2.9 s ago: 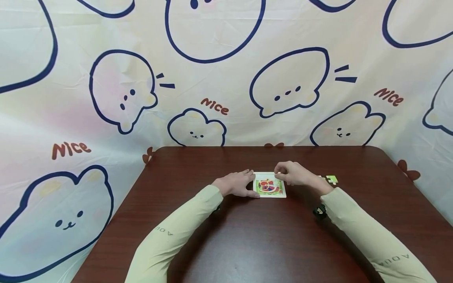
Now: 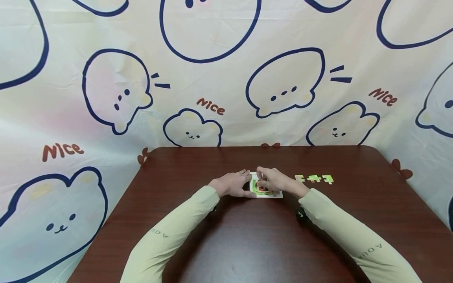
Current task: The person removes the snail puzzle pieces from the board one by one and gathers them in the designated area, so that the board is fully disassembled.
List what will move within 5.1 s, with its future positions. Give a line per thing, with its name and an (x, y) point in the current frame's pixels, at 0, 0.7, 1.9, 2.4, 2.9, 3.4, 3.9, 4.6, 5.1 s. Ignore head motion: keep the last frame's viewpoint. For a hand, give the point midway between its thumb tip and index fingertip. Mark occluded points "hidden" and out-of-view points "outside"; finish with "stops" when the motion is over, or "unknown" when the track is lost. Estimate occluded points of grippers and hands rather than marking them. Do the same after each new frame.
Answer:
green and red puzzle piece: (256, 185) (256, 185) (256, 185) (257, 184) (257, 185) (265, 180) (282, 176) (295, 182) (301, 187)
right hand: (254, 182) (256, 185) (255, 183) (255, 182) (256, 185) (265, 179) (281, 176) (295, 181) (300, 184)

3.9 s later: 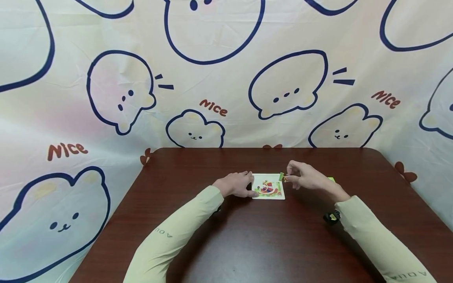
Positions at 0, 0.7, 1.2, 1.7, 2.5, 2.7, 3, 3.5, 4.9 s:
green and red puzzle piece: (284, 178) (297, 183) (304, 188) (305, 192) stops
right hand: (283, 177) (297, 183) (302, 186) (303, 189) (300, 185) (293, 183) (282, 181) (269, 183) (261, 185)

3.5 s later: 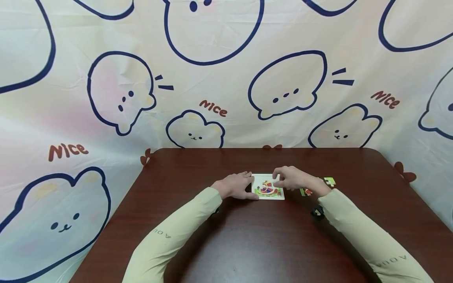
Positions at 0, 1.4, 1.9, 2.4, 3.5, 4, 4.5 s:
red and purple puzzle piece: (268, 187) (268, 187) (268, 186) (268, 185) (270, 183) (285, 180) (299, 181)
right hand: (269, 183) (261, 185) (261, 184) (261, 183) (265, 179) (282, 176) (294, 178)

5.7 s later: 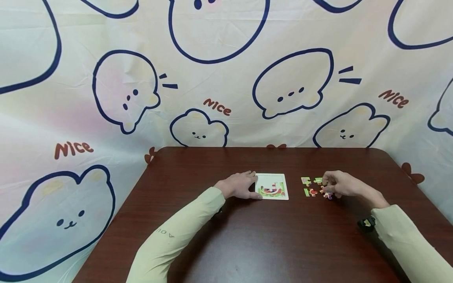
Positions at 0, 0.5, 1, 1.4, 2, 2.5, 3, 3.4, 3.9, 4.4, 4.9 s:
right hand: (319, 189) (321, 190) (306, 183) (290, 180) (277, 184) (276, 187) (276, 187) (276, 185) (275, 187) (276, 189) (275, 185)

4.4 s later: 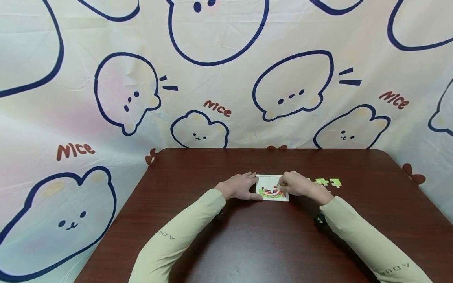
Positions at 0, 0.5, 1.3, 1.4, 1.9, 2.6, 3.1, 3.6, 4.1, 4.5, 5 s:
white and green puzzle piece with red tab: (280, 186) (279, 185) (296, 176) (298, 177) (313, 178) (334, 188) (340, 194) (342, 195) stops
right hand: (276, 190) (275, 187) (293, 178) (296, 178) (311, 178) (331, 187) (337, 192) (338, 194) (338, 192) (337, 194) (334, 191)

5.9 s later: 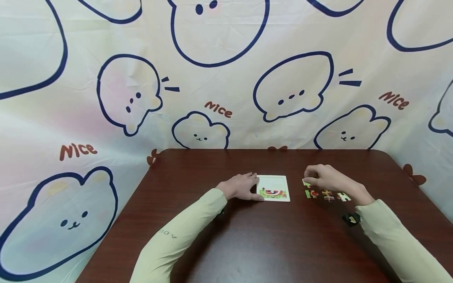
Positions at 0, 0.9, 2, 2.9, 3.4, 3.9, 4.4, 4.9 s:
right hand: (301, 182) (275, 186) (265, 192) (263, 194) (263, 194) (263, 193) (263, 191) (265, 189)

